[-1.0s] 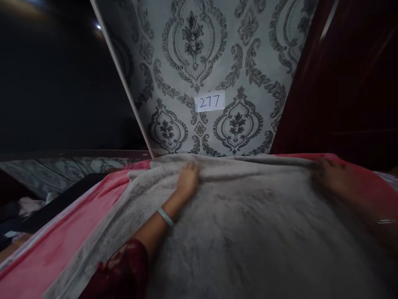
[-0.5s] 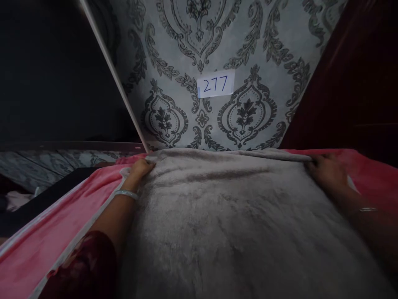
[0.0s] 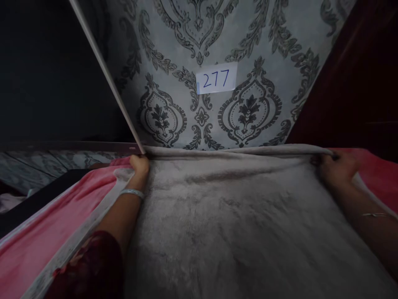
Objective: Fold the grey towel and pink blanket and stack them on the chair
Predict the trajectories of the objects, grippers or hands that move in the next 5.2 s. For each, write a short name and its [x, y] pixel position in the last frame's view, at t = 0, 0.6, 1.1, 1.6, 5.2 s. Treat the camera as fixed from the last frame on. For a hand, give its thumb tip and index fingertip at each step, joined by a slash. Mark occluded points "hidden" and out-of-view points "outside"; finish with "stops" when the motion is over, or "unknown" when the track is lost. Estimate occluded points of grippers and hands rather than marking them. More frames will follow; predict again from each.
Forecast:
grey towel with pale stripes: [230, 234] [224, 233] [228, 236] [244, 278] [229, 238]

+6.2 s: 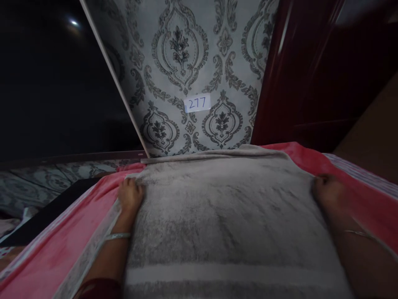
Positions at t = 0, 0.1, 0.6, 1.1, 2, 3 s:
grey towel with pale stripes: [224, 220] [225, 221] [218, 220] [215, 222] [211, 217] [211, 216]
left hand: [140, 183]/[137, 178] [159, 183]/[159, 175] [173, 189]/[174, 185] [168, 187]/[167, 189] [160, 177]/[155, 186] [166, 186]/[160, 187]
right hand: [317, 175]/[315, 172] [301, 170]/[305, 164] [255, 189]/[252, 182] [254, 186]/[253, 187] [244, 193]/[240, 179] [254, 182]/[254, 184]

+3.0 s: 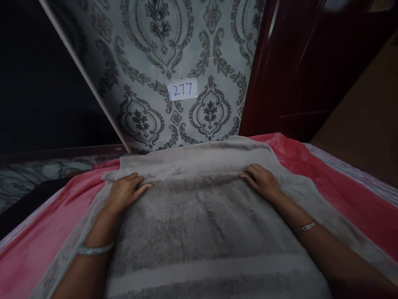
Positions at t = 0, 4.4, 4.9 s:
left hand: [150, 184]/[143, 185] [113, 204]/[114, 201] [104, 195]/[109, 189]

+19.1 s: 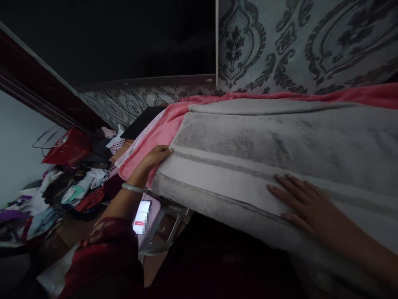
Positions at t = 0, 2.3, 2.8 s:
grey towel with pale stripes: [267, 162] [250, 148] [248, 154]
right hand: [281, 211]/[269, 189] outside outside

